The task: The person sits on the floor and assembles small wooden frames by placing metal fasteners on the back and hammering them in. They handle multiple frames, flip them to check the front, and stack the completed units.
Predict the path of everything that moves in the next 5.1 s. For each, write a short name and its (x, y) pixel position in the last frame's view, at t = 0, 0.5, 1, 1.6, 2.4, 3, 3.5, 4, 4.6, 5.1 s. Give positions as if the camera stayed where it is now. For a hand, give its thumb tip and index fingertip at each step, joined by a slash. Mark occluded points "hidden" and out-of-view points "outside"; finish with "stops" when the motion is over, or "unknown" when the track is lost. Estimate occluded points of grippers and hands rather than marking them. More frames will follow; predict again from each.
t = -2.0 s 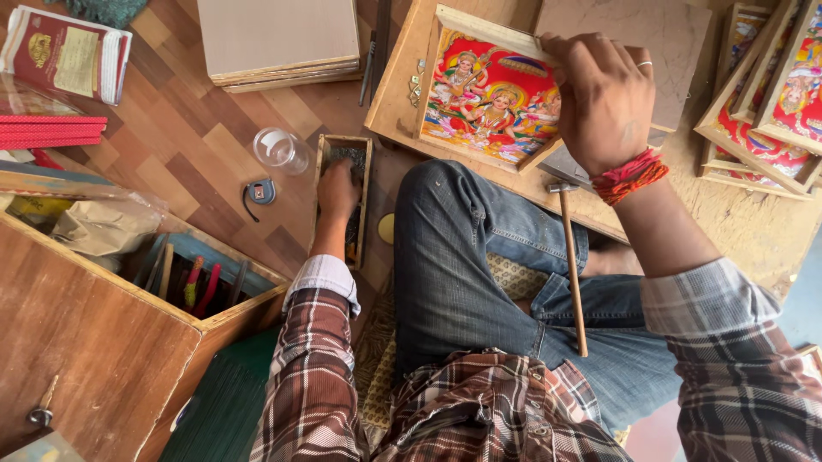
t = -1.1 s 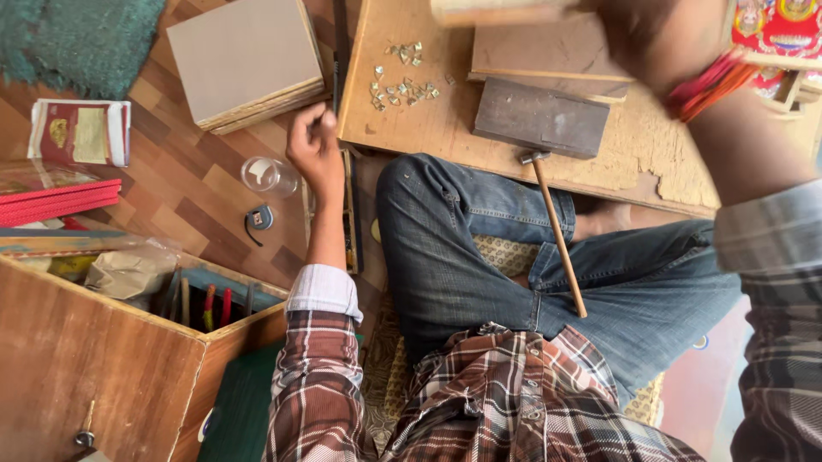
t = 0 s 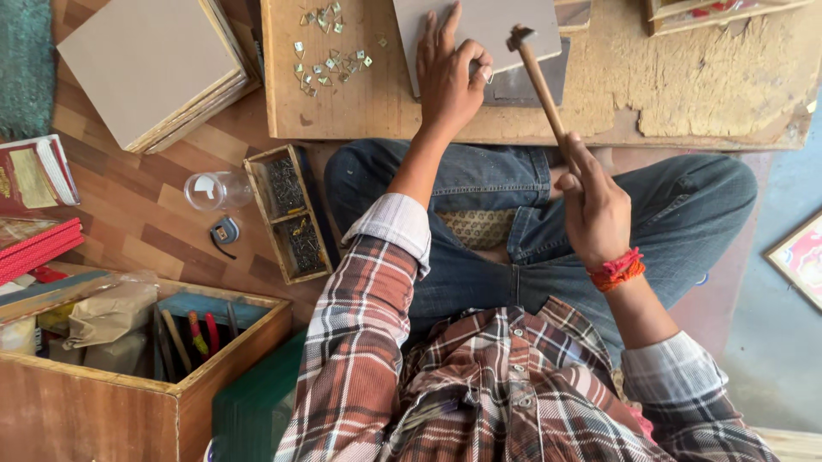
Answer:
small hammer with wooden handle: (543, 96) (535, 95) (594, 99) (517, 142) (510, 183) stops
wooden frame with red deity picture: (482, 28) (482, 15) (485, 18) (481, 1) outside outside stops
wooden frame with green and blue deity picture: (149, 64) (149, 64) (149, 64) (149, 64) (149, 64) (149, 64) (156, 89) (155, 39) (360, 73) (369, 77)
left hand: (487, 66)/(480, 63) (490, 58)/(481, 54) (473, 52)/(483, 6) (457, 52)/(457, 2) (331, 27)/outside (251, 64)/(221, 28) (239, 87)/(236, 63) outside (251, 34)/(254, 12) (321, 34)/(320, 34)
right hand: (565, 179)/(572, 139) (567, 159)/(566, 122) (586, 154)/(591, 120) (540, 198)/(538, 160) (632, 12)/outside (427, 58)/(421, 39) (376, 58)/(370, 61) (387, 35)/(381, 32) outside outside

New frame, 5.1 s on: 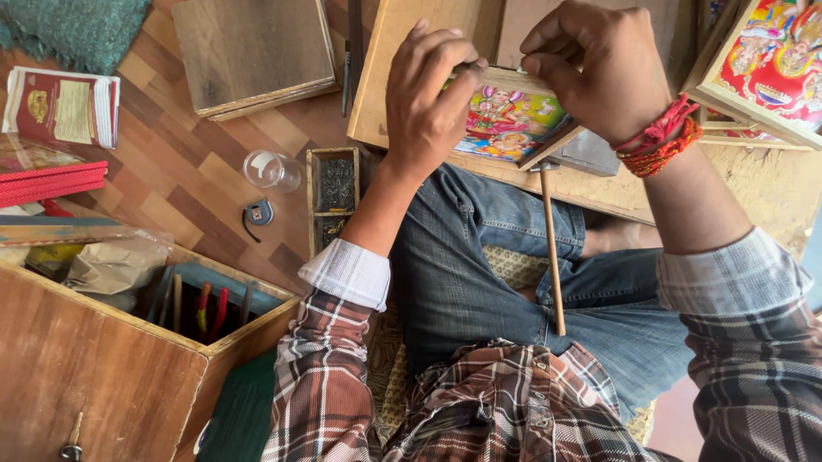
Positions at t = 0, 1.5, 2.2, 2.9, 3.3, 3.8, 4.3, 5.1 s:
small hammer with wooden handle: (552, 244) (552, 244) (552, 244) (619, 172) (609, 175) (643, 186) (607, 189) (551, 238)
wooden frame with green and blue deity picture: (503, 118) (573, 53) (558, 90) (549, 93) (551, 91) (548, 89) (550, 79) (569, 45)
left hand: (475, 72)/(478, 71) (353, 191)/(349, 170) (360, 143)/(353, 133) (570, 129)/(563, 123) (569, 128)/(563, 122) (552, 127)/(575, 91) (548, 126)/(574, 84) (614, 129)/(609, 80)
right hand: (538, 59)/(541, 55) (632, 93)/(631, 95) (565, 240)/(579, 210) (630, 244)/(639, 211) (623, 240)/(630, 211) (637, 238)/(647, 219) (604, 254)/(617, 221) (619, 118)/(698, 85)

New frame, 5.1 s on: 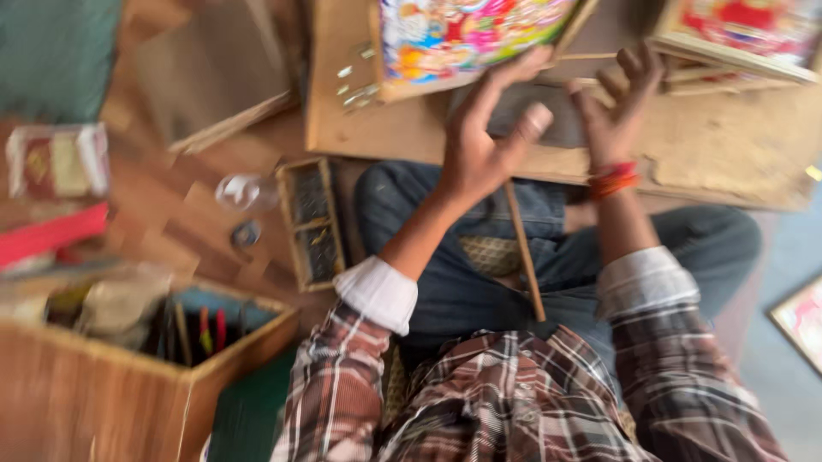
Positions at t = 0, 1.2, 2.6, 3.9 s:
wooden frame with green and blue deity picture: (475, 32) outside hidden (677, 46)
wooden frame with pink picture and plain brown back: (212, 74) (212, 74) (291, 27) (391, 87)
left hand: (535, 111)/(519, 62) (285, 84)/(286, 63) (110, 49)/(102, 43) (307, 75)/(303, 64)
right hand: (571, 89)/(646, 41) outside (402, 74)/(401, 65) (367, 25)/(348, 0)

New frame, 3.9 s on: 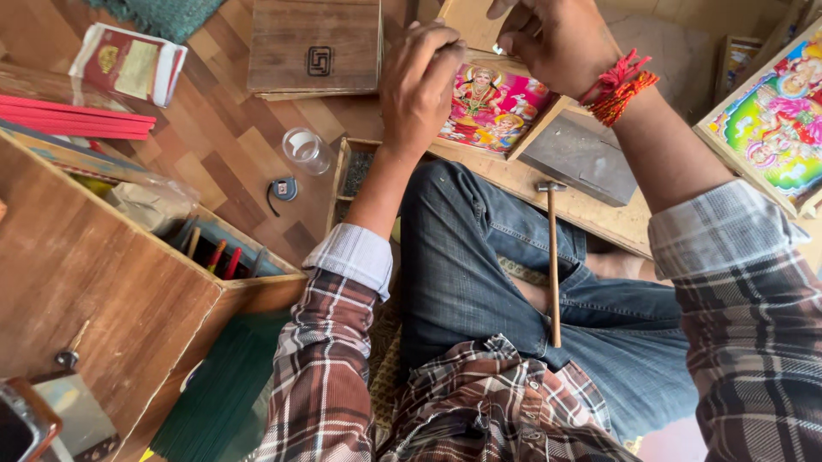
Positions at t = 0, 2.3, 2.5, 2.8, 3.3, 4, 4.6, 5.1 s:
small hammer with wooden handle: (554, 259) (554, 259) (554, 259) (554, 259) (554, 259) (611, 219) (602, 210) (644, 231)
wooden frame with pink picture and plain brown back: (495, 100) (490, 73) (537, 89) (593, 109) (586, 124) (583, 136) (584, 139) (576, 152)
left hand: (456, 56)/(462, 43) (363, 135)/(358, 124) (369, 170)/(366, 157) (371, 179)/(376, 162) (364, 172)/(367, 168) (566, 163)/(565, 158) (569, 166)/(566, 159) (554, 165)/(571, 142)
right hand: (509, 40)/(504, 15) (573, 37)/(575, 9) (671, 77)/(669, 59) (609, 157)/(605, 142) (574, 227)/(596, 196) (621, 284)/(632, 256) (619, 273)/(624, 244) (623, 277)/(633, 258)

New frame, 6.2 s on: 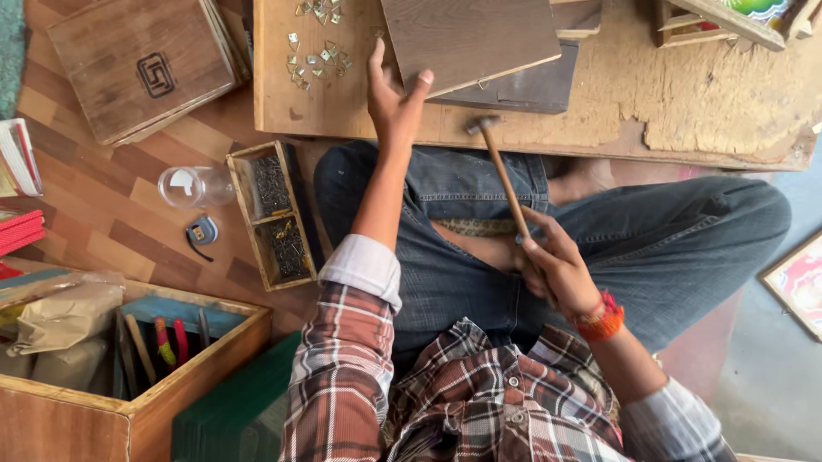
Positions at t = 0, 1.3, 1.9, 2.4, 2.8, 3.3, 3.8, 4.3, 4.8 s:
wooden frame with pink picture and plain brown back: (469, 36) hidden hidden outside stops
wooden frame with pink picture and logo-stamped back: (141, 64) (147, 84) (139, 72) (336, 178) (307, 138) (303, 107) (282, 108) (269, 93) outside
left hand: (432, 69)/(385, 31) (225, 70)/(212, 80) (217, 152)/(191, 138) (261, 240)/(279, 229) (245, 135)/(285, 115) (276, 29)/(302, 34) (283, 5)/(305, 16) (252, 122)/(250, 127) (292, 179)/(282, 160)
right hand: (522, 241)/(520, 207) (483, 50)/(480, 40) (402, 25)/(387, 19) (469, 87)/(467, 76) (350, 87)/(342, 75) (320, 12)/outside (313, 11)/(326, 5) outside outside

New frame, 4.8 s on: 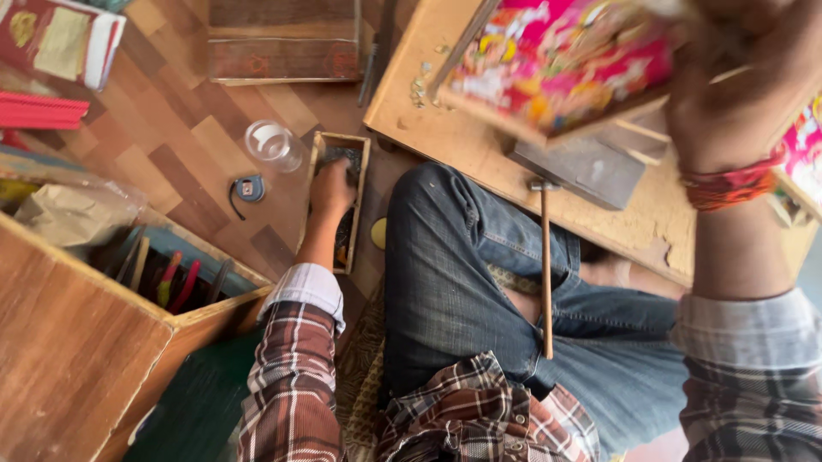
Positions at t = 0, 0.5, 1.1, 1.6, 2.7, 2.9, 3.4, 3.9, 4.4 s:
small hammer with wooden handle: (546, 266) (546, 266) (543, 256) (601, 199) (610, 204) (594, 224) (543, 272) stops
wooden frame with pink picture and logo-stamped back: (565, 62) (577, 118) (573, 128) (565, 131) (561, 128) (564, 122) (581, 110) (659, 144) hidden
left hand: (352, 179)/(351, 160) (365, 150)/(359, 146) (566, 156)/(565, 152) (557, 161)/(555, 158) (538, 160)/(559, 143) (538, 158)/(560, 142) (542, 137)/(514, 88) (590, 148)/(582, 99) (358, 84)/(354, 60)
right hand: (688, 54)/(728, 14) (587, 181)/(595, 155) (534, 298)/(561, 261) (606, 284)/(622, 250) (603, 288)/(623, 260) (586, 297)/(600, 260) (557, 273)/(595, 239) (632, 218)/(645, 203) (638, 188)/(642, 174)

